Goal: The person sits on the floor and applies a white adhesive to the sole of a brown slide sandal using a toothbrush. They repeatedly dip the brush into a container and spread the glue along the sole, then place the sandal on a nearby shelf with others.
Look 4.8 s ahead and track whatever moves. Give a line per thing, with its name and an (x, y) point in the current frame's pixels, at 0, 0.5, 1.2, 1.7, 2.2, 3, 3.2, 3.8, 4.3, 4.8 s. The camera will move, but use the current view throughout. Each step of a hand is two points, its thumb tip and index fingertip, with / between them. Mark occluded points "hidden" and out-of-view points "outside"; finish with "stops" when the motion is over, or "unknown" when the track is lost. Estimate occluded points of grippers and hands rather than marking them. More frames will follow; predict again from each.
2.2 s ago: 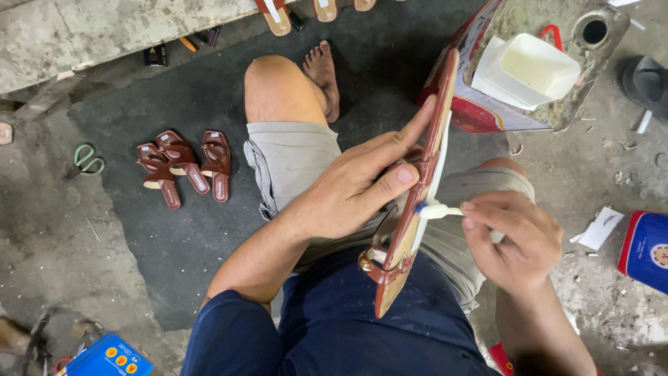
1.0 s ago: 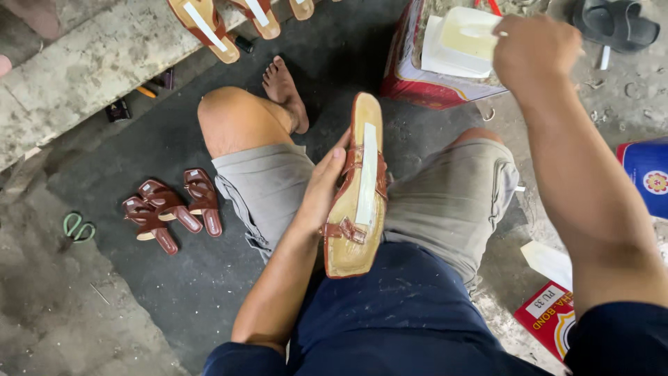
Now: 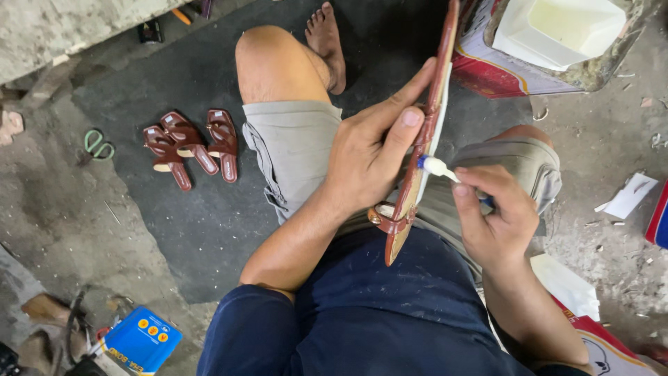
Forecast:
white and blue toothbrush: (457, 179) (446, 207) (451, 215) (455, 186) (451, 93) (477, 18) (436, 68) (409, 64) (408, 64) (440, 86)
brown slide sandal: (423, 141) (427, 139) (433, 137) (456, 123) (426, 160) (469, 82) (340, 31) (253, 16) (259, 20) outside
left hand: (416, 110)/(424, 69) (411, 105)/(421, 63) (413, 98)/(424, 60) (395, 115)/(379, 60) (408, 214)/(338, 111) (372, 116)/(336, 3) (312, 74)/(254, 26) (258, 8)/(210, 11) (264, 14)/(219, 17) (235, 139)/(226, 151)
right hand: (456, 186)/(460, 176) (449, 204)/(455, 202) (454, 209)/(458, 208) (493, 152)/(447, 140) (465, 129)/(433, 121) (472, 75)/(454, 41) (415, 75)/(421, 76) (378, 89)/(396, 89) (376, 94)/(395, 90) (421, 93)/(433, 92)

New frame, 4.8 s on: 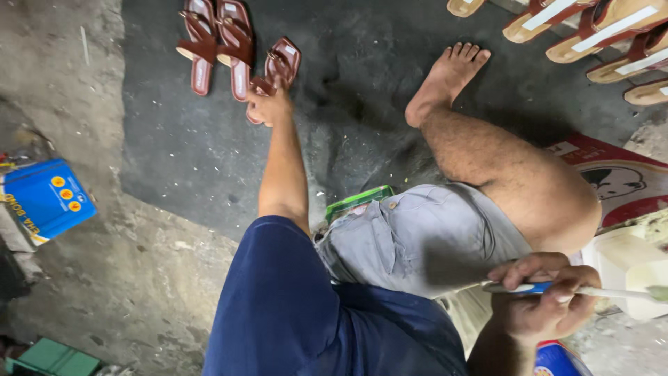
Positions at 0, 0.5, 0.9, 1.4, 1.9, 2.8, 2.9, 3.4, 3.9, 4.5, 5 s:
white and blue toothbrush: (579, 291) (585, 300) (556, 352) (643, 316) (624, 333) (580, 372) outside (571, 375) outside outside outside
brown slide sandal: outside (595, 20) stops
brown slide sandal: (276, 75) (525, 202) (575, 326) outside outside outside outside outside outside outside outside
left hand: (278, 68)/(259, 73) (411, 171)/(411, 151) (556, 334)/(600, 271) (525, 326)/(554, 266) (520, 333)/(555, 292) (545, 366)/outside (546, 368)/outside outside outside outside outside
right hand: (563, 287)/(559, 274) (509, 285)/(550, 285) (482, 330)/(538, 344) (615, 321)/(641, 325) outside outside outside outside outside outside outside

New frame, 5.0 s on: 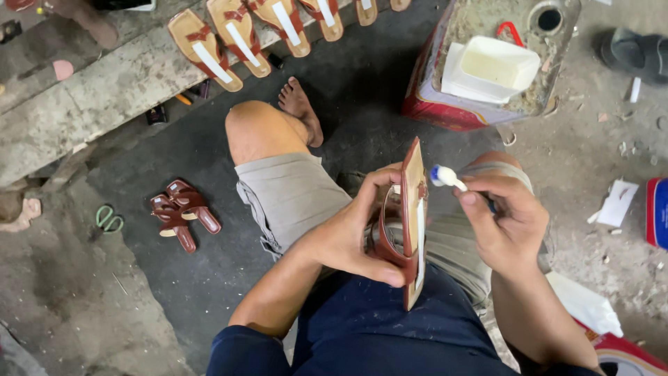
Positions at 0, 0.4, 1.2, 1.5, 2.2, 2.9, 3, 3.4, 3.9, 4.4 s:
white and blue toothbrush: (463, 188) (460, 188) (448, 219) (450, 233) (435, 207) (525, 66) (534, 98) (445, 207) (444, 213) (452, 226)
brown slide sandal: (410, 222) (417, 222) (404, 214) (404, 220) (390, 212) (380, 205) (373, 193) (400, 195) (400, 204) (385, 185)
left hand: (396, 277)/(403, 178) (413, 275)/(414, 178) (403, 255)/(392, 152) (398, 258)/(396, 155) (358, 202)/(379, 140) (360, 199)/(353, 149) (357, 190)/(342, 140) (393, 209)/(370, 131) (390, 221)/(370, 142) (388, 204)/(347, 133)
right hand: (464, 195)/(469, 187) (459, 191)/(467, 184) (450, 217)/(457, 210) (455, 220)/(459, 213) (446, 210)/(445, 203) (534, 77)/(538, 75) (542, 101)/(547, 96) (452, 209)/(450, 198) (454, 213)/(454, 204) (460, 224)/(462, 216)

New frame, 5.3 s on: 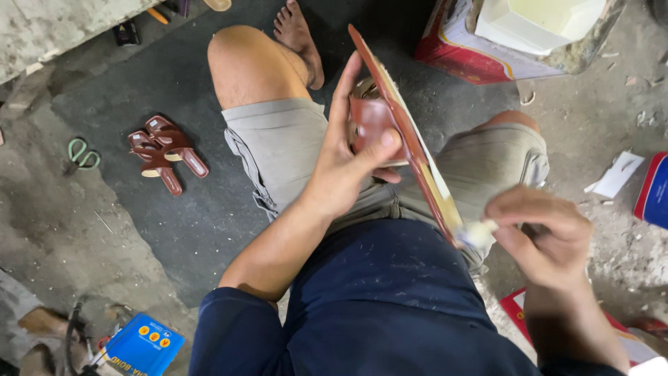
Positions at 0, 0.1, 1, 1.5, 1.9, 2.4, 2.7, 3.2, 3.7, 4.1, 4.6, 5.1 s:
white and blue toothbrush: (485, 228) (542, 258) (570, 18) (596, 29) (468, 182) (457, 185) (456, 191) (504, 107) (510, 115) (494, 130) (473, 151) (480, 160)
brown slide sandal: (404, 136) (403, 132) (406, 123) (395, 124) (423, 129) (420, 127) (421, 127) (442, 166) (434, 178) (418, 180) (418, 177) (419, 164)
left hand: (392, 138)/(352, 63) (385, 125)/(354, 69) (422, 155)/(378, 79) (399, 152)/(383, 104) (414, 152)/(410, 161) (413, 154)/(413, 149) (420, 148)/(411, 125) (432, 178)/(450, 107) (436, 176)/(456, 93) (420, 165)/(438, 85) (414, 154)/(427, 76) (413, 140)/(422, 66)
right hand: (493, 228)/(497, 214) (488, 246)/(502, 220) (577, 35)/(576, 22) (610, 45)/(608, 34) (481, 192)/(477, 176) (462, 187)/(466, 178) (460, 192)/(465, 183) (508, 122)/(513, 108) (512, 120)/(521, 110) (501, 131)/(507, 127) (482, 145)/(488, 142) (494, 159)/(497, 157)

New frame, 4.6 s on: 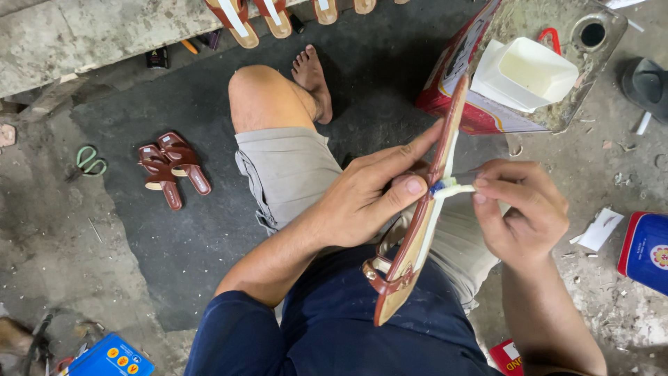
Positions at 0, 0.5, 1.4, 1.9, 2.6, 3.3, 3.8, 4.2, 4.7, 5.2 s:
white and blue toothbrush: (470, 188) (475, 196) (454, 213) (443, 237) (441, 247) (502, 120) (534, 100) (488, 87) (413, 101) (415, 113)
brown slide sandal: (423, 204) (425, 191) (420, 167) (416, 166) (415, 165) (454, 181) (482, 175) (441, 161) (203, 70) (175, 34)
left hand: (422, 182)/(436, 120) (422, 171)/(433, 112) (420, 153)/(421, 106) (418, 145)/(421, 105) (415, 140)/(416, 101) (439, 216)/(443, 170) (419, 224)/(398, 143) (363, 200)/(341, 135) (292, 118)/(235, 101) (252, 60)/(201, 59)
right hand: (478, 184)/(483, 181) (487, 197)/(490, 195) (458, 215)/(463, 213) (446, 234)/(452, 229) (451, 241)/(455, 236) (502, 176)/(461, 152) (547, 167)/(508, 147) (479, 125)/(465, 123) (386, 120)/(402, 114) (385, 136)/(403, 129)

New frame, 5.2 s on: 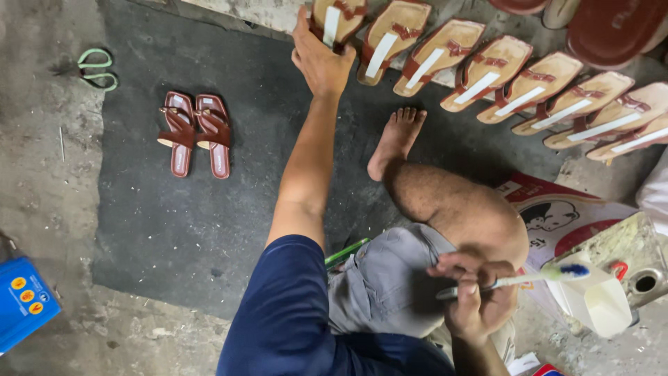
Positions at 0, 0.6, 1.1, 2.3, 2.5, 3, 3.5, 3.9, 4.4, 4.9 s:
white and blue toothbrush: (511, 281) (508, 275) (585, 318) outside (584, 362) (597, 367) (609, 372) outside outside outside
brown slide sandal: (337, 19) (446, 60) stops
brown slide sandal: (213, 134) (213, 134) (213, 115) outside outside outside outside outside outside outside
left hand: (350, 44)/(302, 9) (340, 55)/(294, 28) (237, 106)/(216, 103) outside/(570, 332) outside/(537, 331) outside/(545, 352) outside/(562, 366) outside outside outside
right hand: (472, 280)/(483, 273) (467, 274)/(479, 265) (580, 317)/(572, 298) outside (564, 367)/(589, 371) (601, 289)/(600, 275) outside/(609, 371) outside outside outside

